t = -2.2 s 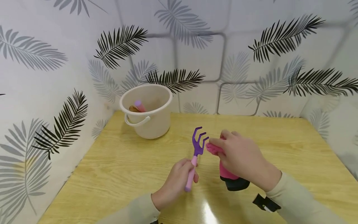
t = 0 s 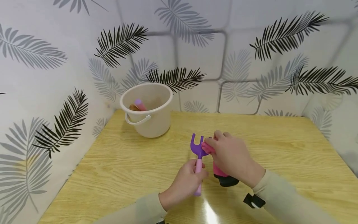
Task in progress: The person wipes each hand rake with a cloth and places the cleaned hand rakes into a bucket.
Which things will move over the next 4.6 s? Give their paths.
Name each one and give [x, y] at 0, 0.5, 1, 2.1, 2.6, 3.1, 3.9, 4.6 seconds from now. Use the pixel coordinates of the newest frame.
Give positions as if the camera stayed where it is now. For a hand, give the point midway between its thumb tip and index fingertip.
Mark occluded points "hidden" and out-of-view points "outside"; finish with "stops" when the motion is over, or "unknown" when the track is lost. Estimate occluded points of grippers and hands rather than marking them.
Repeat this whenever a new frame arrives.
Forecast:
pink and black cloth: [220, 168] [218, 161] [219, 174] [215, 174] [220, 170] [215, 167] [214, 157] [215, 163]
right hand: [206, 144] [209, 140] [206, 149] [200, 151] [200, 154] [195, 149] [199, 140] [202, 141]

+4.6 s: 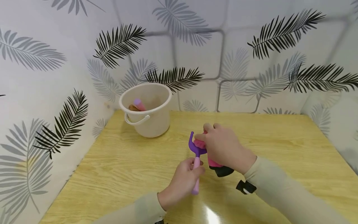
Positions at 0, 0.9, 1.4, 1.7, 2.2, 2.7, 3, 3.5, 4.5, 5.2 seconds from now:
purple hand rake with pink handle: [197, 159] [195, 154] [198, 157] [199, 160] [195, 156] [200, 160] [198, 161] [200, 162] [200, 165] [195, 152]
pink and black cloth: [214, 161] [210, 171] [217, 165] [220, 161] [212, 174] [210, 157] [210, 169] [214, 160] [211, 167] [210, 166]
right hand: [201, 140] [202, 145] [206, 141] [209, 140] [203, 148] [200, 138] [197, 146] [203, 140] [194, 148] [201, 141]

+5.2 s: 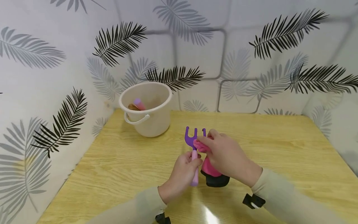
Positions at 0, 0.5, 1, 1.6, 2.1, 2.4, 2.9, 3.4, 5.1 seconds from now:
purple hand rake with pink handle: [195, 152] [198, 157] [196, 155] [198, 159] [184, 143] [163, 114] [147, 92] [145, 93] hidden
pink and black cloth: [210, 167] [215, 154] [211, 164] [211, 166] [218, 160] [230, 164] [236, 172] [237, 173] hidden
left hand: [202, 155] [204, 160] [203, 158] [203, 162] [187, 145] [167, 122] [151, 98] [150, 91] unknown
right hand: [201, 141] [207, 133] [201, 142] [199, 144] [207, 137] [216, 141] [223, 146] [223, 148] unknown

